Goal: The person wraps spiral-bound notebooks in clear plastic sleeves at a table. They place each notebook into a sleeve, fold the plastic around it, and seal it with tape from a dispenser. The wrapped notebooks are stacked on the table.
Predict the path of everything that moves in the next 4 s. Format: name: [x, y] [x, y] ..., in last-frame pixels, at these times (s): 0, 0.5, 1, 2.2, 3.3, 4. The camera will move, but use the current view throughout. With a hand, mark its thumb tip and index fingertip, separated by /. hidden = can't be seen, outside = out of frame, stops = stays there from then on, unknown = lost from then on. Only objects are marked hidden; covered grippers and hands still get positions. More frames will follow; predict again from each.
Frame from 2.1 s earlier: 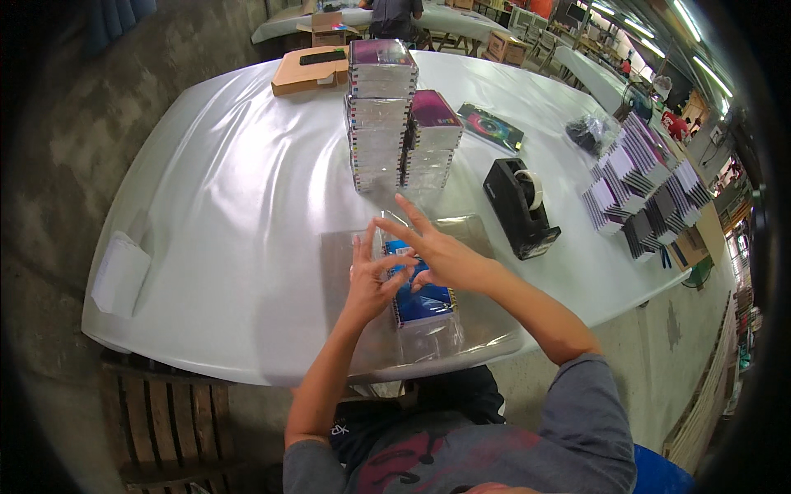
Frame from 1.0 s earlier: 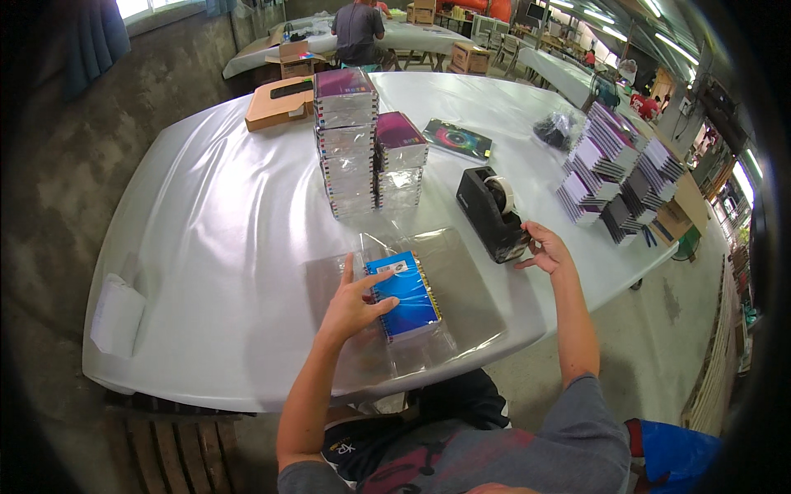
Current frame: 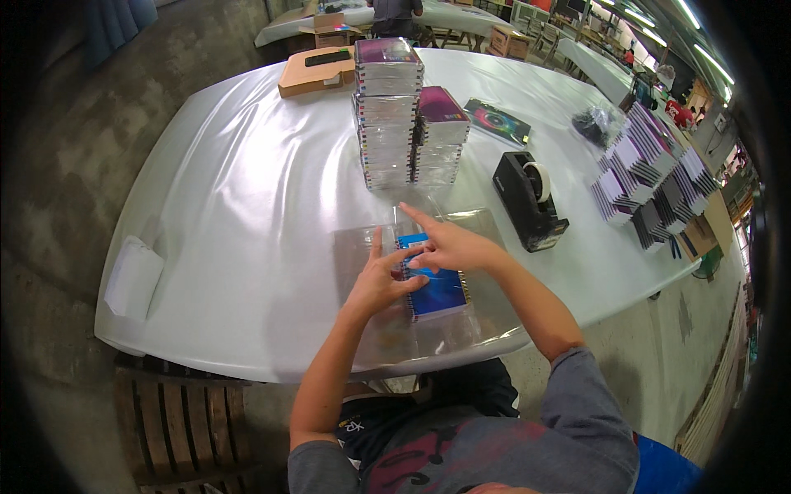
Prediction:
left hand: [423, 282]/[418, 248] [423, 283]/[415, 248] [440, 291]/[394, 245] [413, 319]/[430, 294] [422, 287]/[431, 248] [407, 330]/[430, 281]
right hand: [415, 267]/[405, 207] [416, 269]/[410, 197] [431, 268]/[451, 220] [452, 313]/[457, 276] [449, 302]/[437, 284] [546, 214]/[544, 222]

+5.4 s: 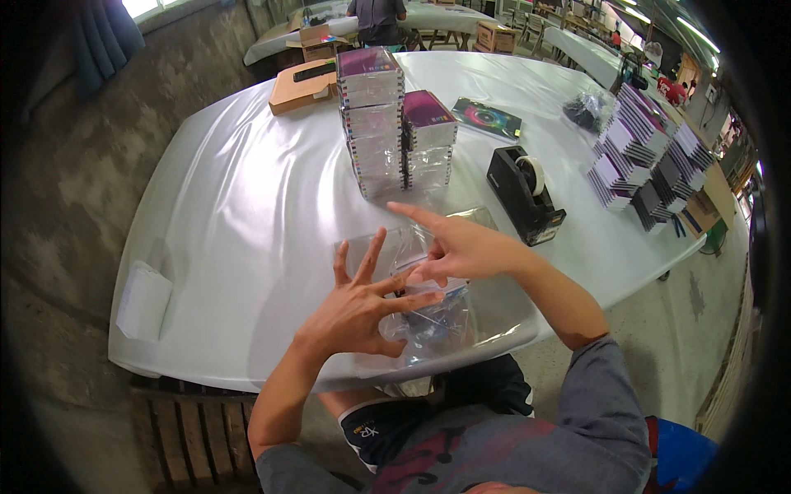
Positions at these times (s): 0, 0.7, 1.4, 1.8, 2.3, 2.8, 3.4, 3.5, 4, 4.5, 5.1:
strip of clear tape: hidden hidden hidden hidden hidden hidden [554, 199] [556, 207] [570, 239] [449, 284] [429, 288]
left hand: [393, 349]/[439, 299] [437, 285]/[434, 277] [418, 264]/[405, 253] [413, 262]/[411, 256] [424, 300]/[417, 249] [426, 301]/[435, 281] [419, 302]/[427, 282] [423, 302]/[429, 282] [420, 305]/[429, 283] [424, 306]/[421, 271] [420, 309]/[428, 273]
right hand: [419, 278]/[396, 206] [459, 294]/[453, 278] [426, 264]/[426, 241] [427, 265]/[428, 259] [440, 275]/[434, 266] [560, 202]/[567, 194] [569, 203]/[567, 213] [573, 215]/[574, 225] [569, 237]/[572, 237] [464, 280]/[452, 307] [436, 291]/[424, 315]

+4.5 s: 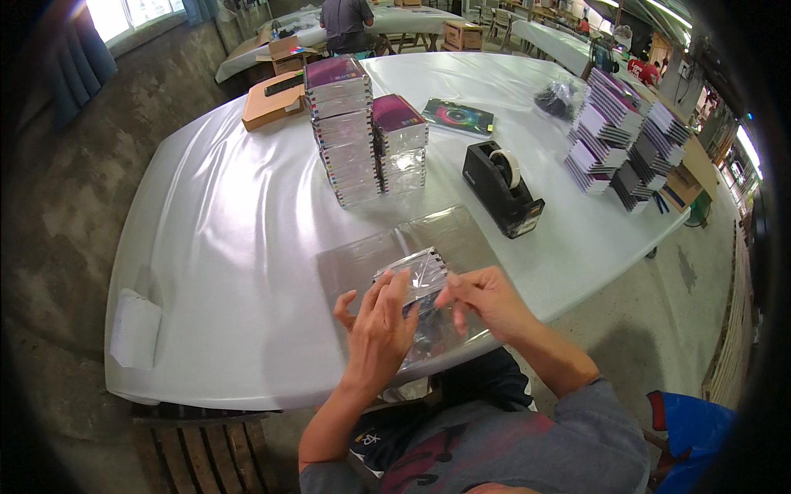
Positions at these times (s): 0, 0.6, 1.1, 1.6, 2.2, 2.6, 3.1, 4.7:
bundle of spiral notebooks in clear plastic: [414, 287] [418, 284] [415, 285] [430, 259] [400, 286] [400, 298] stops
strip of clear tape: [434, 284] [415, 290] hidden hidden hidden hidden hidden hidden
left hand: [412, 308]/[405, 274] [408, 311]/[413, 274] [423, 326]/[413, 276] [428, 286]/[361, 208] [411, 321]/[380, 278] [372, 330]/[326, 276] [392, 351]/[367, 298] [380, 344]/[404, 294]
right hand: [449, 279]/[440, 306] [422, 292]/[413, 316] [415, 307]/[419, 309] [403, 335]/[388, 313] [439, 311]/[425, 267] [460, 276]/[457, 235] [444, 325]/[425, 285] [542, 189]/[543, 191]

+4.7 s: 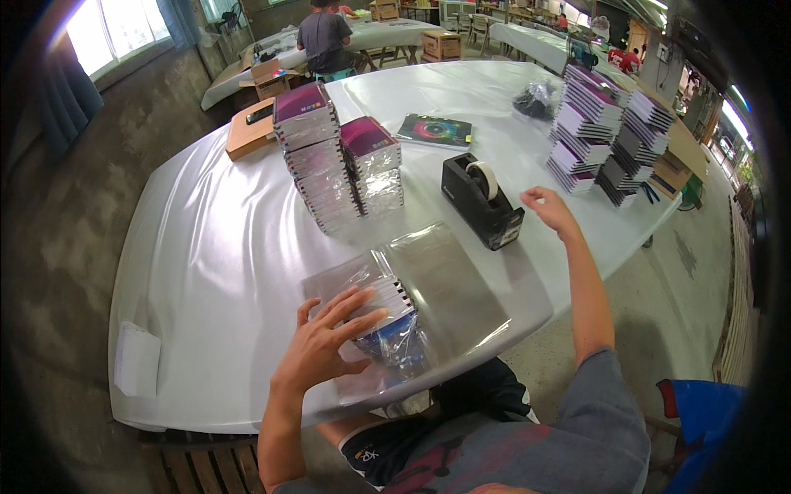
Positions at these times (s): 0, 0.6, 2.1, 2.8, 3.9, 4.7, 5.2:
strip of clear tape: hidden [513, 216] [365, 302] hidden hidden hidden hidden
left hand: [365, 366]/[383, 317] [354, 374]/[383, 325] [366, 364]/[383, 315] [384, 335]/[363, 314] [372, 306]/[326, 263] [352, 289]/[347, 296] [348, 279]/[343, 275]
right hand: [521, 197]/[523, 198] [522, 216]/[517, 219] [395, 322]/[373, 325] [392, 320]/[393, 310] [387, 283]/[367, 273] [363, 315]/[363, 290] [360, 304]/[362, 295]

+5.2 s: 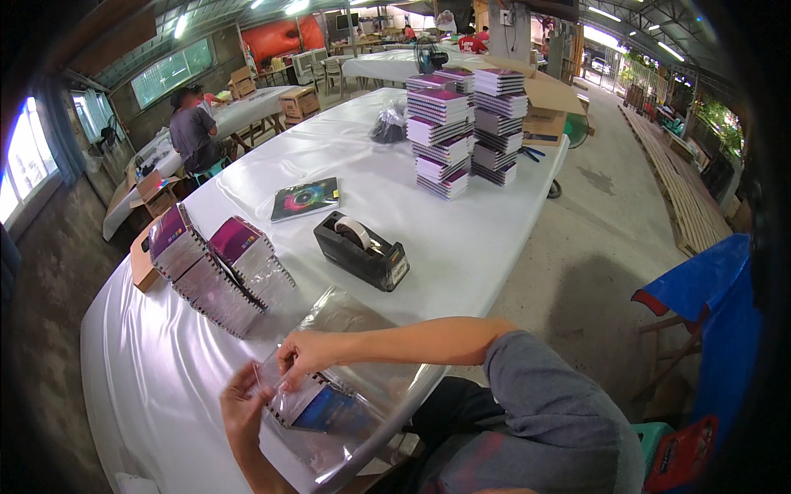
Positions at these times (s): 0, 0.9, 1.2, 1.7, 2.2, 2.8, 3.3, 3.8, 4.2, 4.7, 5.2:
strip of clear tape: hidden hidden hidden hidden [385, 242] [409, 253] [399, 284] [298, 397] [307, 400] [315, 402] hidden
left hand: [268, 375]/[264, 373] [303, 419]/[228, 378] [300, 416]/[291, 395] [309, 412]/[298, 395] [309, 412]/[297, 395] [309, 414]/[297, 395] [312, 415]/[300, 396] [315, 413]/[274, 384] [313, 413]/[300, 388] [317, 418]/[298, 386] [325, 413]/[282, 382]
right hand: [288, 393]/[288, 383] [291, 392]/[291, 390] [337, 426]/[325, 420] [402, 246]/[411, 238] [384, 241]/[388, 250] [417, 255]/[409, 253] [401, 286]/[398, 289] [298, 390]/[308, 408] [309, 399]/[321, 415] [319, 405]/[330, 416] [347, 389]/[378, 386]

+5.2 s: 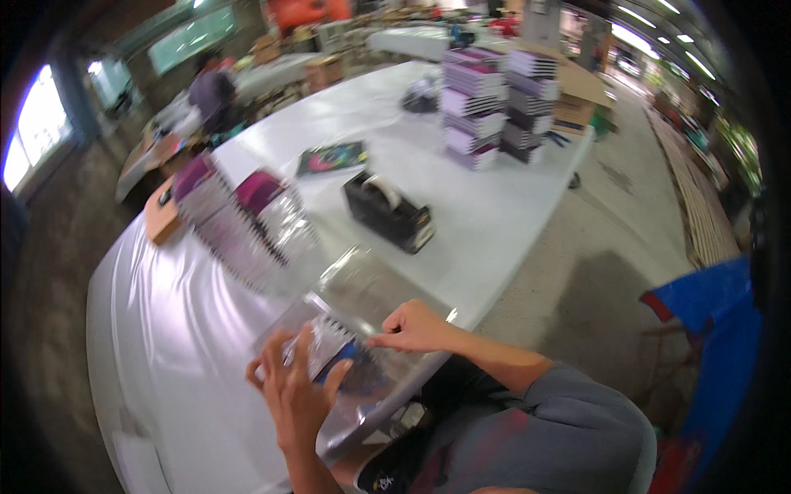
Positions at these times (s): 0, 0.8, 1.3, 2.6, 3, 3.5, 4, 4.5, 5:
bundle of spiral notebooks in clear plastic: [330, 352] [314, 349] [368, 318] [260, 174] stops
left hand: [345, 368]/[305, 333] [342, 383]/[292, 349] [343, 350]/[334, 330] [262, 260]/[205, 252] [263, 254]/[211, 238] [251, 253]/[218, 244] [319, 358]/[280, 328] [339, 388]/[308, 356] [334, 408]/[301, 373]
right hand: [368, 347]/[398, 347] [341, 317]/[321, 313] [392, 309]/[369, 315] [306, 137]/[291, 161] [302, 156]/[275, 181] [288, 156]/[288, 163] [490, 112]/[474, 76] [490, 94]/[478, 66] [491, 95]/[492, 72]

